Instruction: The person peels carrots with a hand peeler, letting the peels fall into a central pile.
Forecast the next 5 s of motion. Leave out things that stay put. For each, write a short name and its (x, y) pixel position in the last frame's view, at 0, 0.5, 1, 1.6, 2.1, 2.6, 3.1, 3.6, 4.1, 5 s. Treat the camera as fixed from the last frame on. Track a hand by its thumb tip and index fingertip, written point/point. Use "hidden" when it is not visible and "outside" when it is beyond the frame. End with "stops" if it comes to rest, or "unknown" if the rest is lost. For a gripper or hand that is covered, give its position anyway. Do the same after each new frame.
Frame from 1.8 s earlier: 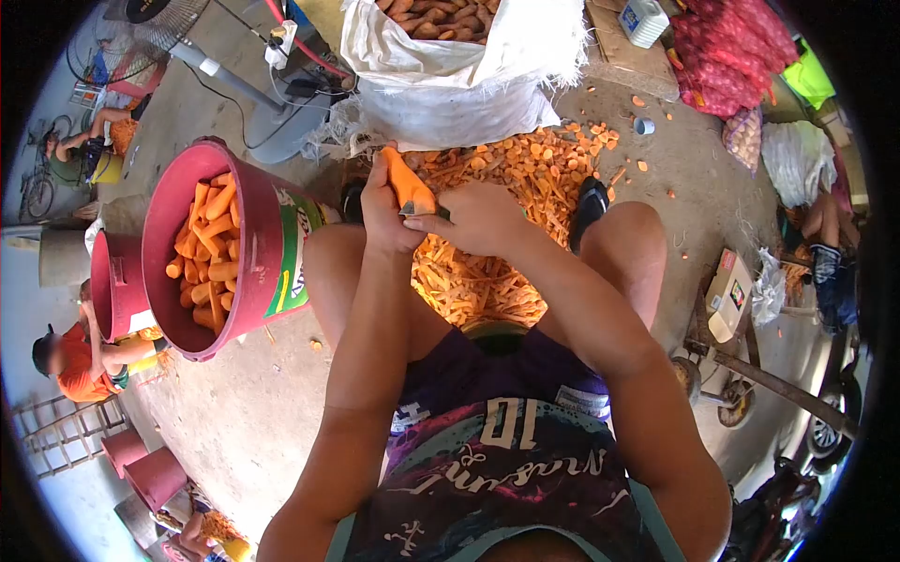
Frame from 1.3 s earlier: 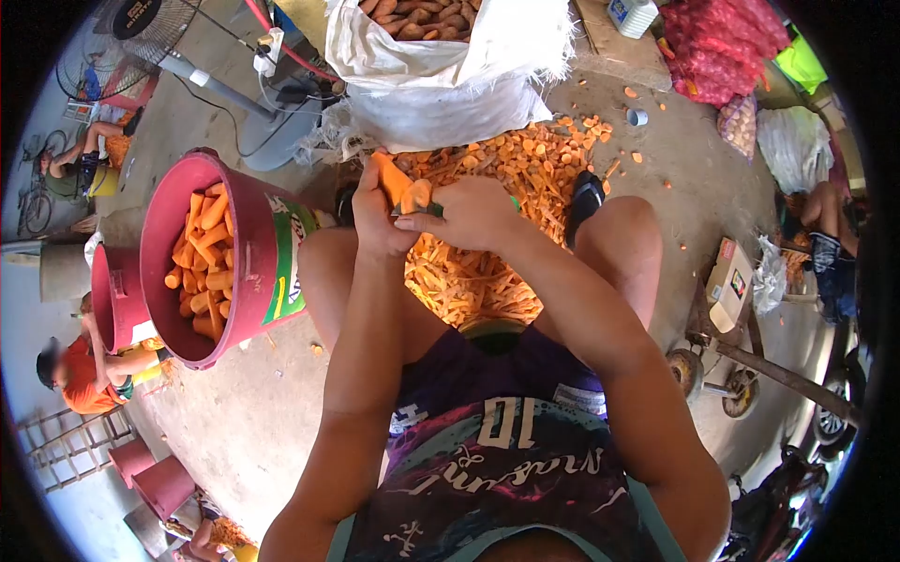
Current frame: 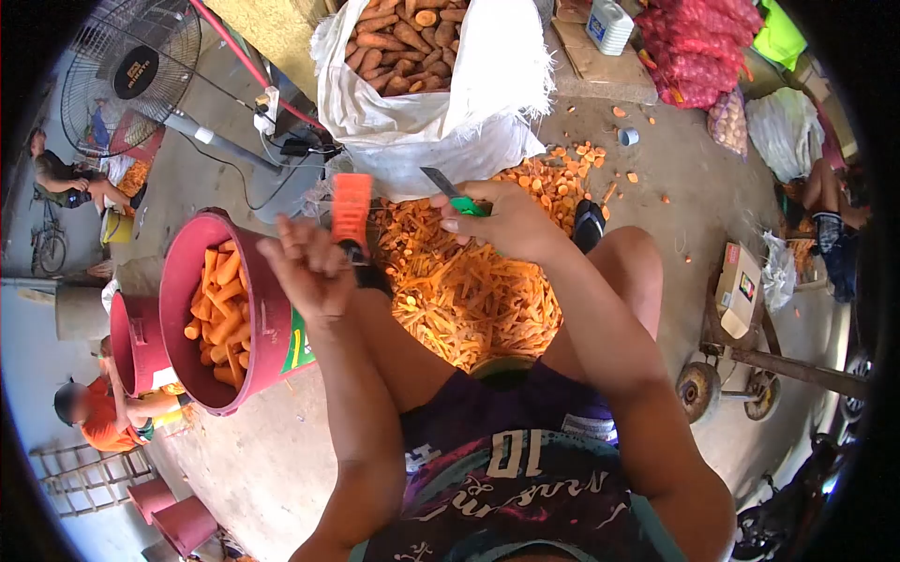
orange plastic peeler: hidden (489, 178) (489, 134) (485, 176) (447, 262) (465, 256) (447, 239) (457, 218) (453, 219) (476, 195)
green-handled knife: (456, 195) (521, 147) (507, 126) (507, 155) (459, 236) (477, 225) (473, 215) (486, 199) (485, 200) (506, 181)
slender carrot: hidden hidden hidden (349, 79) (419, 240) (402, 254) (429, 249) (432, 263) (413, 258) (431, 271)
left hand: (250, 265)/(279, 224) (421, 125)/(428, 118) (422, 57)/(410, 48) (334, 64)/(349, 65) (434, 236)/(427, 238) (401, 227)/(416, 217) (419, 225)/(439, 213) (422, 227)/(442, 224) (401, 231)/(421, 225) (419, 235)/(442, 229)
right hand: (450, 226)/(444, 203) (506, 160)/(495, 148) (505, 126)/(499, 118) (504, 158)/(493, 150) (457, 244)/(456, 228) (476, 247)/(472, 228) (448, 249)/(452, 217) (454, 236)/(460, 202) (458, 228)/(465, 194) (470, 209)/(483, 183)

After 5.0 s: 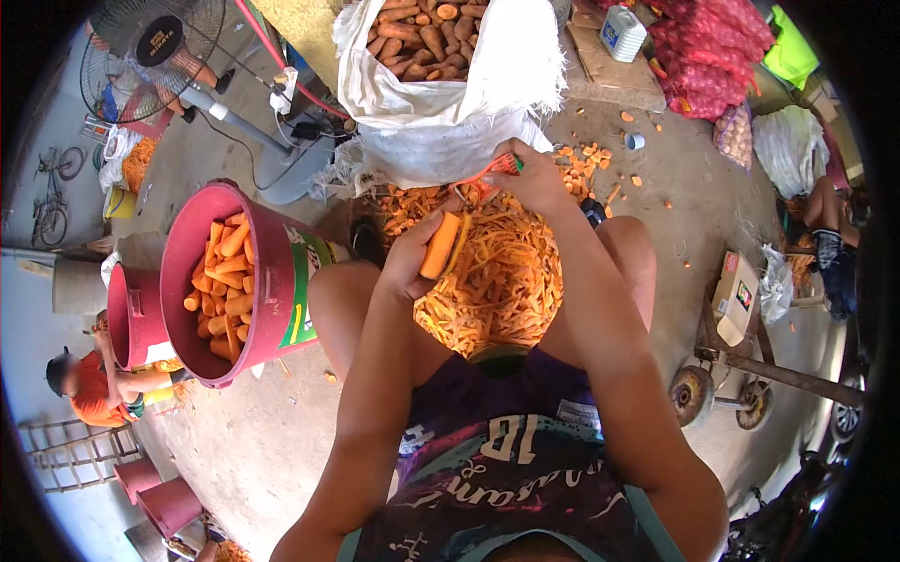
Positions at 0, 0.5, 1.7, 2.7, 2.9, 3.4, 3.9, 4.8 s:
orange plastic peeler: (488, 176) (463, 213) (455, 225) (471, 189) (473, 181) (476, 188) (449, 233) (454, 220)
green-handled knife: (517, 164) (486, 194) (478, 203) (500, 177) (504, 173) (509, 177) (476, 211) (441, 230)
slender carrot: (440, 246) (438, 237) (435, 232) (436, 246) (429, 242) (439, 246) (434, 242) (418, 222)
left hand: (431, 209)/(454, 206) (431, 207)/(450, 204) (428, 204)/(452, 201) (428, 211)/(450, 210) (419, 210)/(442, 210) (432, 208)/(454, 212) (428, 207)/(451, 212) (403, 199)/(409, 198)
right hand: (482, 188)/(495, 166) (463, 219)/(467, 183) (457, 233)/(460, 202) (469, 204)/(478, 173) (475, 191)/(489, 166) (479, 193)/(488, 166) (458, 237)/(459, 208) (450, 231)/(442, 211)

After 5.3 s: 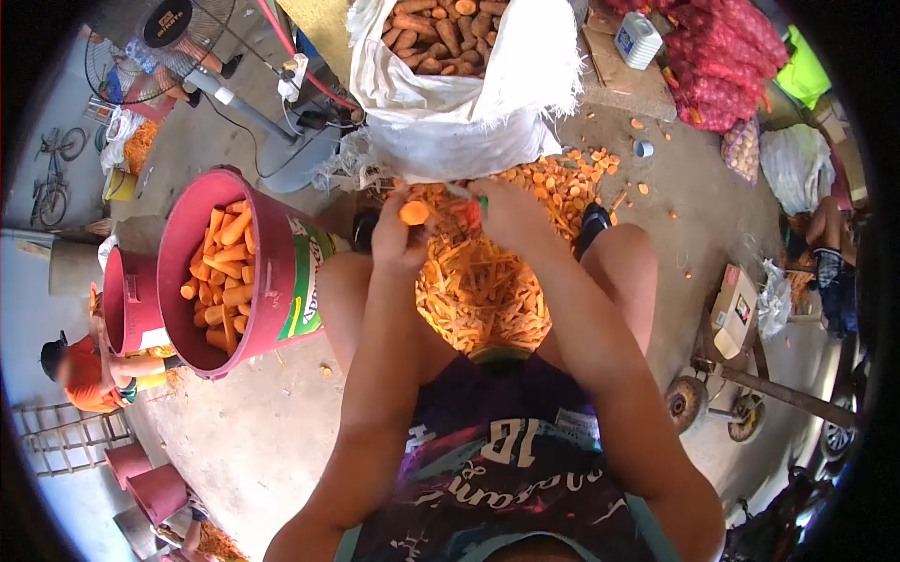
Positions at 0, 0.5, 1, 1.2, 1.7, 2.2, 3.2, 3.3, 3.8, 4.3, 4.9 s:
orange plastic peeler: (468, 214) (500, 157) (510, 181) (506, 168) (503, 186) (461, 220) (488, 189) (485, 186) (474, 193) (510, 158) (490, 171)
green-handled knife: (477, 200) (527, 145) (502, 172) (499, 160) (505, 169) (471, 205) (513, 167) (514, 167) (500, 176) (533, 148) (518, 160)
thick stubby carrot: hidden hidden hidden hidden (355, 26) (438, 204) (430, 203) (432, 205) (450, 217) stops
left hand: (394, 191)/(401, 194) (319, 165)/(342, 147) (466, 15)/(464, 6) (470, 5)/outside (339, 18)/(344, 15) (454, 207)/(441, 197) (424, 186)/(420, 166) (425, 186)/(422, 170) (444, 189)/(448, 177) (433, 199)/(445, 187) (437, 193)/(452, 191)
right hand: (491, 204)/(485, 191) (529, 153)/(514, 132) (523, 176)/(510, 171) (523, 167)/(505, 158) (517, 177)/(503, 167) (472, 212)/(466, 192) (494, 203)/(495, 181) (484, 199)/(494, 171) (472, 207)/(480, 177) (498, 171)/(514, 152) (483, 188)/(495, 160)

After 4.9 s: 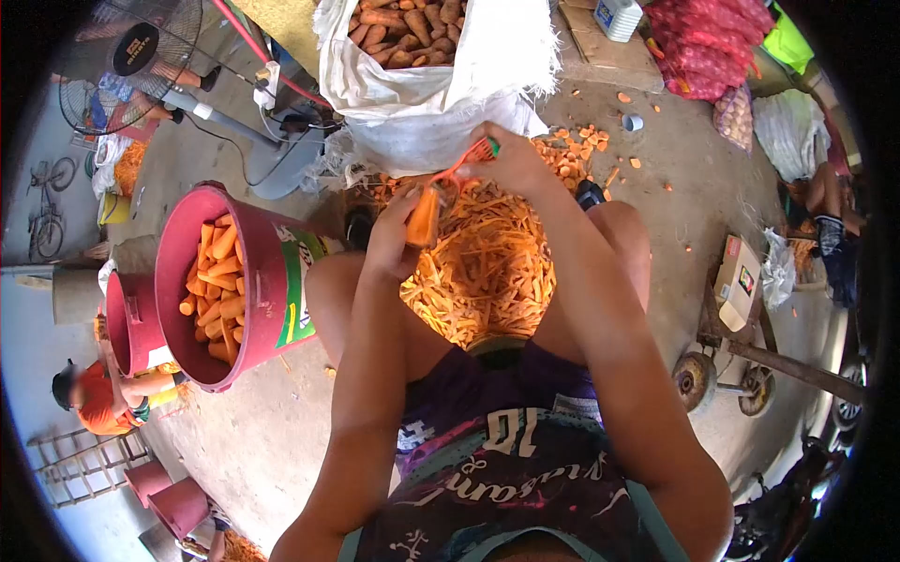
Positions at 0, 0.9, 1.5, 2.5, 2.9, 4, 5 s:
orange plastic peeler: (465, 160) (462, 169) (483, 143) (453, 172) (484, 146) (446, 199) (455, 185)
green-handled knife: (494, 146) (491, 150) (511, 133) (481, 154) (511, 134) (468, 175) (481, 163)
right hand: (459, 179)/(471, 149) (463, 177)/(476, 152) (475, 164)/(488, 137) (452, 180)/(463, 150) (476, 160)/(489, 138) (451, 203)/(448, 169) (456, 192)/(455, 164)

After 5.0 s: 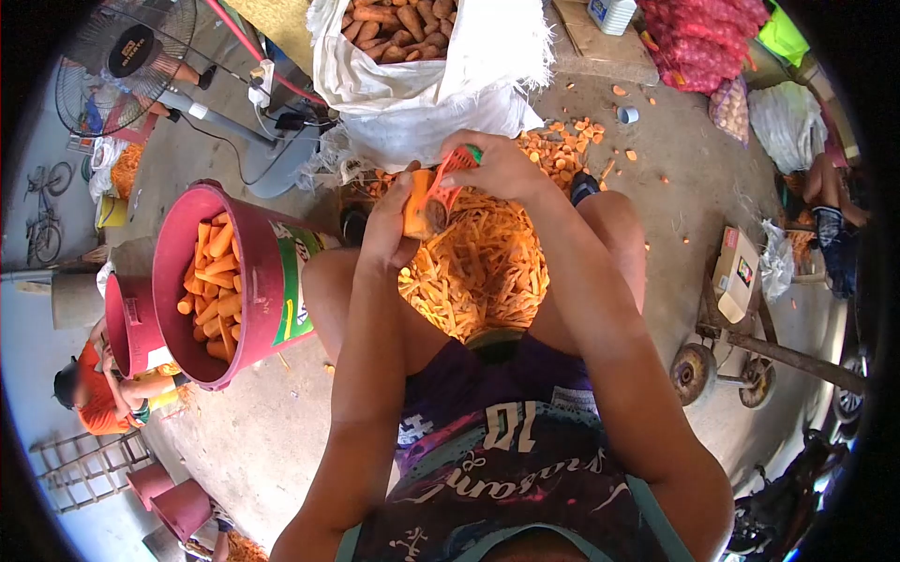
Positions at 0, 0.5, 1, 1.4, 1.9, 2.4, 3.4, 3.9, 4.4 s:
orange plastic peeler: (449, 176) (436, 193) (447, 158) (470, 134) (457, 165) (445, 194) (488, 180) (492, 121) (499, 137)
green-handled knife: (474, 153) (461, 167) (481, 144) (501, 123) (424, 194) (446, 177) (482, 167) (490, 108) (497, 118)
thick stubby carrot: (419, 204) (409, 205) (402, 209) (413, 220) (399, 188) (417, 189) hidden hidden hidden
left hand: (407, 178)/(425, 168) (395, 179)/(418, 172) (387, 182)/(411, 178) (398, 181)/(428, 184) (376, 176)/(395, 170) (393, 177)/(409, 176) (334, 57)/(352, 50) (409, 46)/(409, 42) (362, 34)/(356, 24)
right hand: (449, 183)/(448, 155) (438, 198)/(436, 159) (449, 166)/(456, 140) (469, 145)/(474, 123) (438, 200)/(432, 178) (452, 182)/(453, 169) (494, 177)/(487, 163) (501, 118)/(496, 108) (508, 130)/(500, 120)

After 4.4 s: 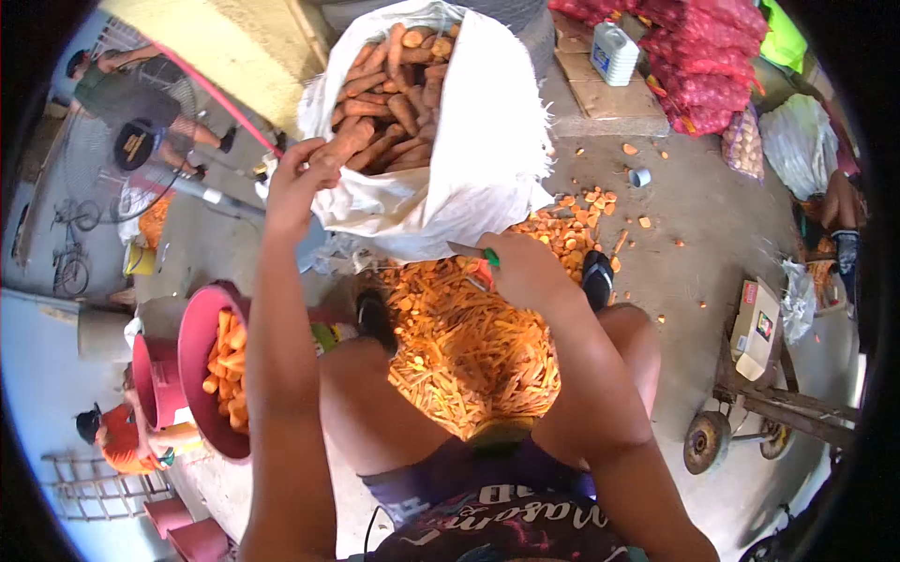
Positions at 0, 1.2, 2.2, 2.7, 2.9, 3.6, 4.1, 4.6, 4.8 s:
orange plastic peeler: (482, 274) (433, 334) (440, 293) (440, 302) (432, 314) (420, 340) (442, 304) (435, 312) (444, 301)
green-handled knife: (481, 253) (455, 312) (467, 280) (466, 289) (456, 302) (440, 320) (467, 288) (460, 295) (470, 286)
medium carrot: (342, 146) (380, 344) (403, 356) (408, 363) (395, 352) (397, 350) (403, 364) (409, 367) (407, 372)
left hand: (335, 168)/(330, 151) (360, 327)/(375, 309) (390, 335)/(408, 323) (394, 335)/(416, 324) (381, 333)/(400, 320) (387, 329)/(404, 319) (390, 337)/(409, 322) (395, 337)/(416, 324) (396, 342)/(415, 333)
right hand: (492, 266)/(484, 254) (437, 344)/(436, 317) (441, 309)/(455, 276) (437, 323)/(443, 287) (432, 328)/(442, 293) (421, 346)/(427, 308) (435, 320)/(445, 287) (432, 328)/(437, 291) (437, 315)/(447, 282)

